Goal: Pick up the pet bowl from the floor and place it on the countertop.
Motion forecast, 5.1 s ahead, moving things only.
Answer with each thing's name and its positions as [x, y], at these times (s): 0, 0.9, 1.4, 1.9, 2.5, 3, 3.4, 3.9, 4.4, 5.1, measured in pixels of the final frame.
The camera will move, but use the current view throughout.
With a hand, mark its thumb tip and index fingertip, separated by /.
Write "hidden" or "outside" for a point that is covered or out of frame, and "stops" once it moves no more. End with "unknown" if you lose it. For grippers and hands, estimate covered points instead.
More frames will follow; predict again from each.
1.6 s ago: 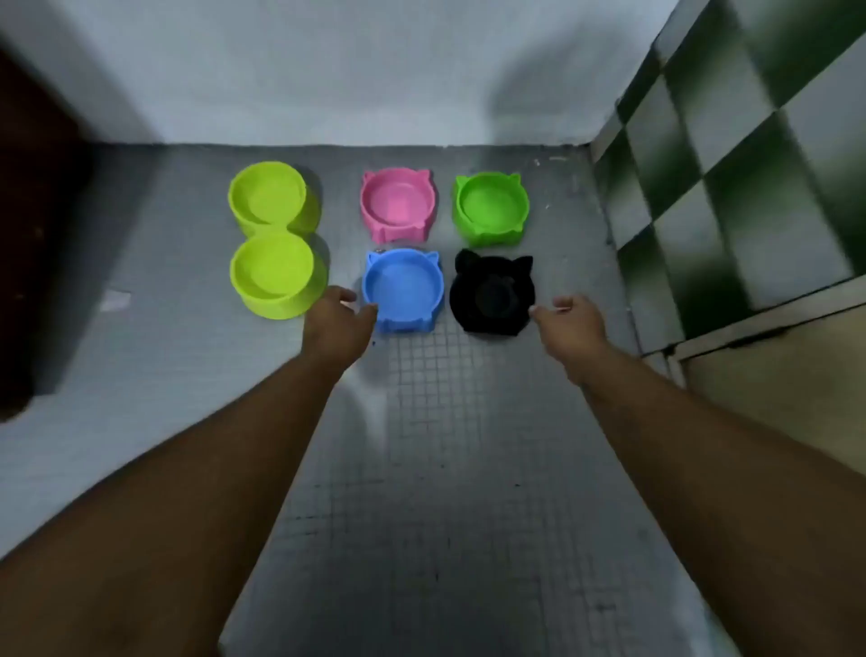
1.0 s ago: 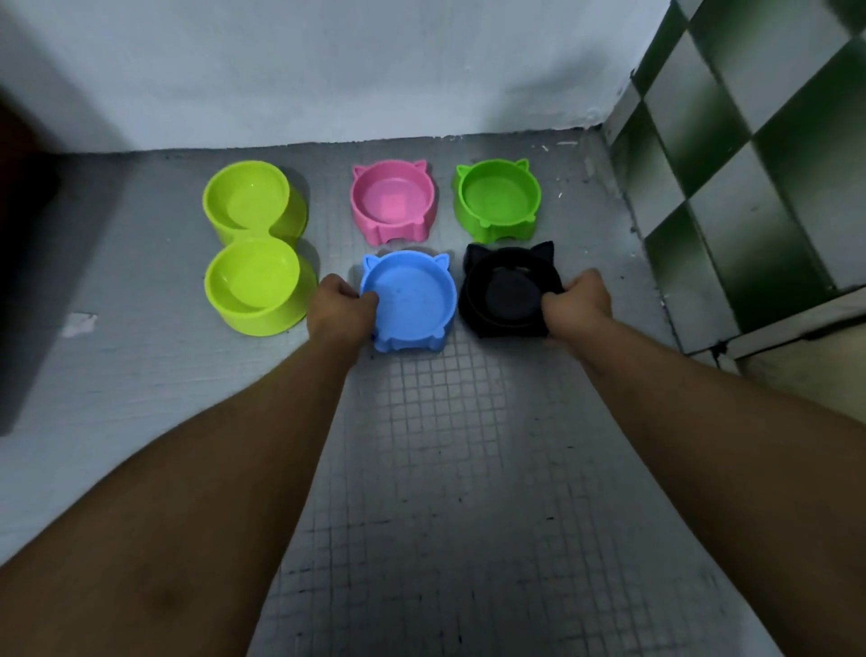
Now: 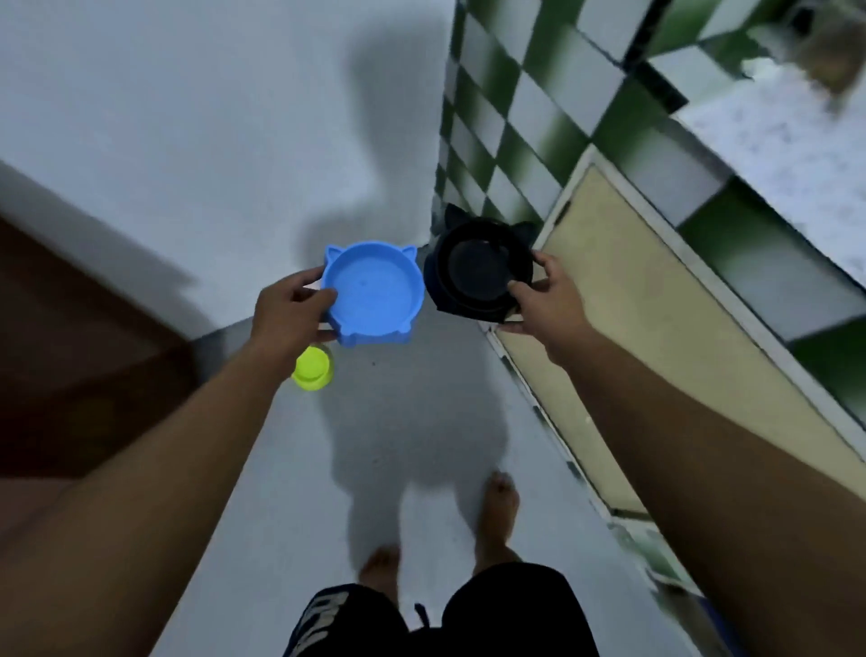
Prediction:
blue cat-shaped pet bowl: [372, 290] outside outside outside outside outside outside outside outside hidden
black cat-shaped pet bowl: [479, 267] outside outside outside outside outside outside outside outside hidden
left hand: [336, 298]/[331, 274] outside outside outside outside outside outside outside outside outside
right hand: [512, 288]/[526, 256] outside outside outside outside outside outside outside outside outside

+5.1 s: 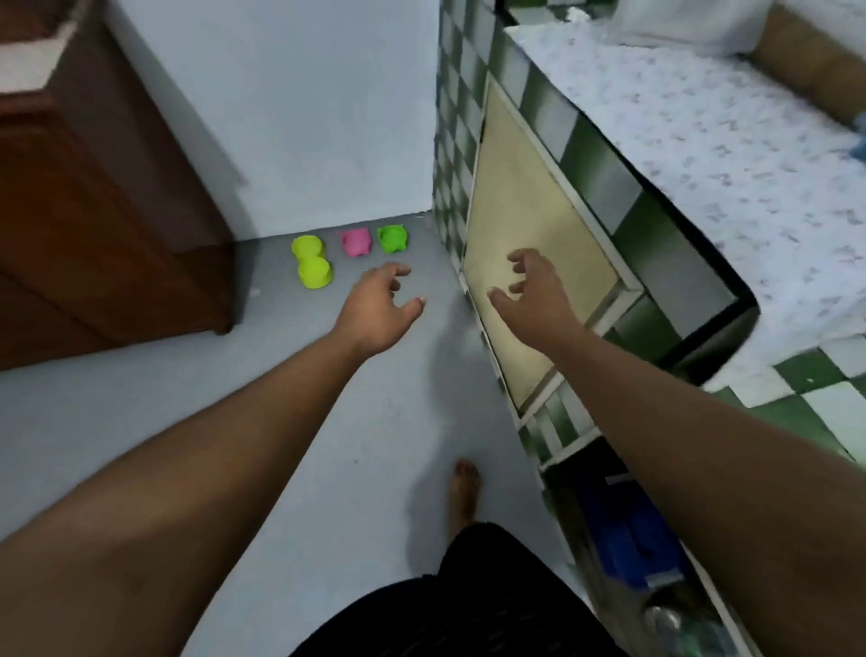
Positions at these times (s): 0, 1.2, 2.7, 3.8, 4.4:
pink cat-shaped pet bowl: [356, 242] [356, 242] [361, 236] [328, 138] [389, 192]
green cat-shaped pet bowl: [392, 238] [392, 238] [392, 232] [401, 142] [485, 222]
left hand: [422, 304]/[406, 277] [345, 209]/[337, 208] [349, 240]/[345, 234] [305, 145]/[304, 128] [364, 191]/[366, 173]
right hand: [492, 292]/[510, 262] [394, 198]/[405, 196] [399, 237]/[405, 229] [417, 152]/[428, 136] [504, 245]/[525, 226]

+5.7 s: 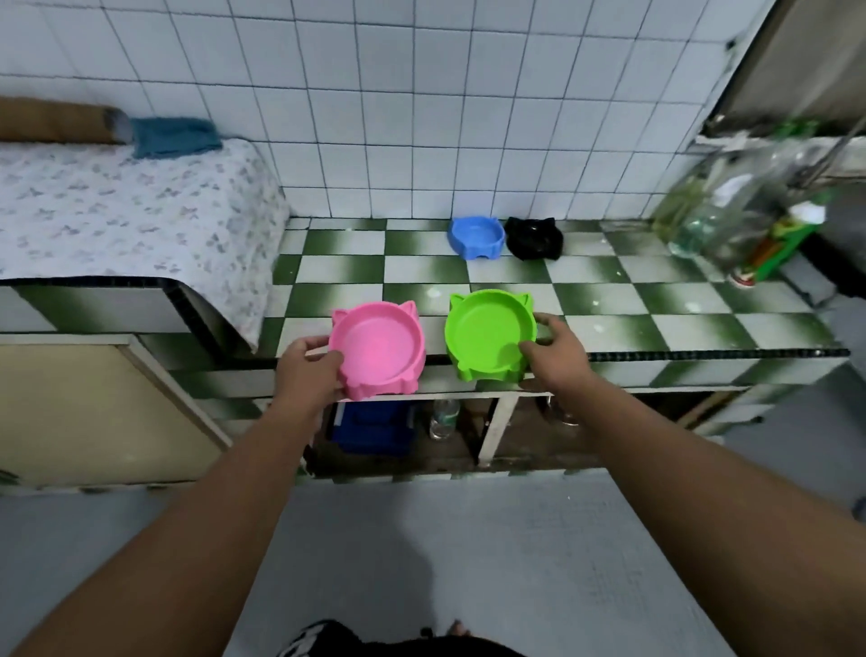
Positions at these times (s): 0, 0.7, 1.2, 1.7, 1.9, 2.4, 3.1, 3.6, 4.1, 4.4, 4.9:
pink cat-shaped pet bowl: [377, 347] [470, 288] [485, 281] [486, 283] [487, 283] [483, 283] [483, 283] [483, 283] hidden hidden hidden
green cat-shaped pet bowl: [490, 333] [559, 290] [553, 278] [552, 283] [552, 284] [548, 276] [548, 276] [548, 276] hidden hidden hidden
left hand: [336, 359]/[329, 344] [445, 288]/[441, 279] [465, 278]/[453, 278] [461, 279]/[458, 280] [462, 282]/[458, 281] [464, 262]/[449, 266] [427, 281]/[413, 272] [258, 350]/[238, 344] outside outside outside
right hand: [524, 347]/[529, 318] [587, 300]/[591, 287] [578, 279]/[577, 270] [580, 285]/[580, 281] [581, 286]/[580, 282] [562, 264]/[572, 256] [490, 278]/[483, 270] [334, 316]/[318, 303] outside outside outside

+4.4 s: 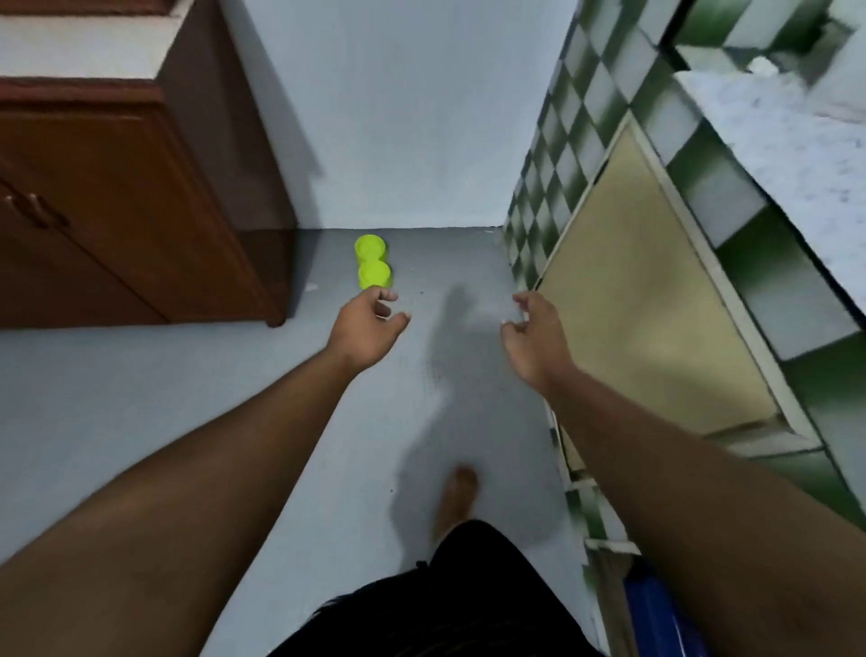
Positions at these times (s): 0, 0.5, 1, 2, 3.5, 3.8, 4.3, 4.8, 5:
lime double pet bowl: [372, 261] [372, 261] [372, 261] [373, 263] [425, 109] [500, 147] [625, 297] [761, 532] outside
left hand: [408, 314]/[396, 303] [355, 216]/[344, 215] [362, 210]/[353, 215] [377, 278]/[372, 286] [364, 99]/[363, 94] [433, 124]/[440, 114] [562, 230]/[575, 224] [715, 405]/[743, 405] [797, 512]/[825, 509]
right hand: [507, 323]/[514, 301] [443, 208]/[449, 198] [393, 170]/[398, 169] [368, 244]/[372, 238] [486, 108]/[488, 110] [569, 155]/[571, 156] [712, 344]/[711, 354] outside outside

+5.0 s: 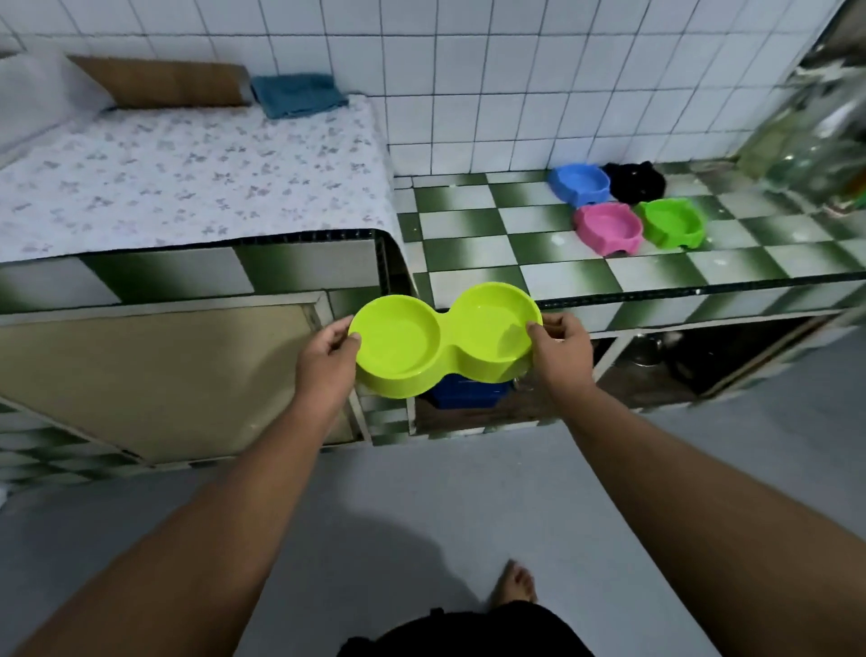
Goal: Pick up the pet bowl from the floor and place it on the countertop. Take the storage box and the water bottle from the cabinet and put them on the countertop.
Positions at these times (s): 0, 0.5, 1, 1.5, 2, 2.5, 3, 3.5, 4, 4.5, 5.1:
lime double pet bowl: [445, 336] [538, 272] [537, 224] [525, 215] [518, 216] [526, 209] stops
left hand: [354, 337]/[354, 318] [467, 272]/[466, 262] [493, 232]/[485, 225] [538, 236]/[529, 239] [546, 236]/[530, 236] [552, 229]/[514, 233] [586, 194]/[567, 182] [646, 205]/[631, 196] [700, 217]/[683, 209] [666, 271]/[649, 260] [550, 380]/[534, 368]
right hand: [532, 322]/[534, 322] [611, 250]/[613, 250] [582, 196]/[591, 188] [541, 180]/[538, 167] [529, 198]/[523, 172] [539, 187]/[542, 164] [617, 190]/[625, 176] [685, 205]/[692, 193] [732, 217]/[736, 206] [674, 267]/[673, 253] [577, 372]/[574, 357]

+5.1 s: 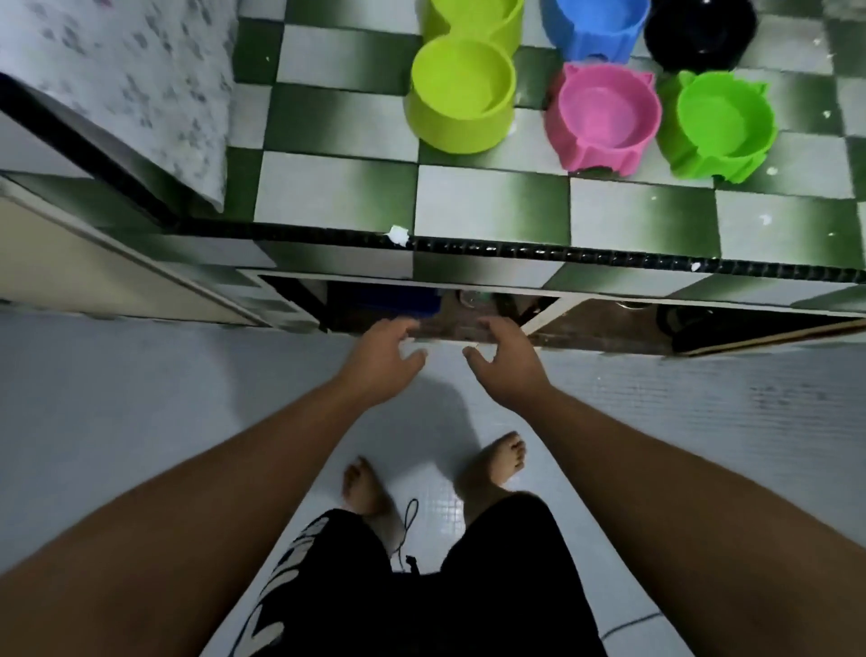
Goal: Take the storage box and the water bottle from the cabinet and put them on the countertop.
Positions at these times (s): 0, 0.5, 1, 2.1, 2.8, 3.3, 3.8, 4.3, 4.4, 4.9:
blue storage box with handle: [384, 299] [384, 299] [394, 291] [388, 376] [296, 291] [239, 68] outside [262, 8] stops
left hand: [424, 352]/[416, 325] [381, 326]/[369, 305] [387, 301]/[366, 261] [372, 418]/[302, 350] [203, 353]/[226, 344] [267, 191]/[273, 201] [279, 108]/[290, 115] [361, 209]/[359, 225] [400, 282]/[392, 294] [468, 357]/[456, 347]
right hand: [467, 348]/[478, 322] [416, 326]/[436, 300] [406, 303]/[440, 270] [407, 421]/[469, 346] [407, 311]/[415, 167] outside outside [336, 29]/[346, 8] [384, 154]/[384, 136] [492, 341]/[500, 334]

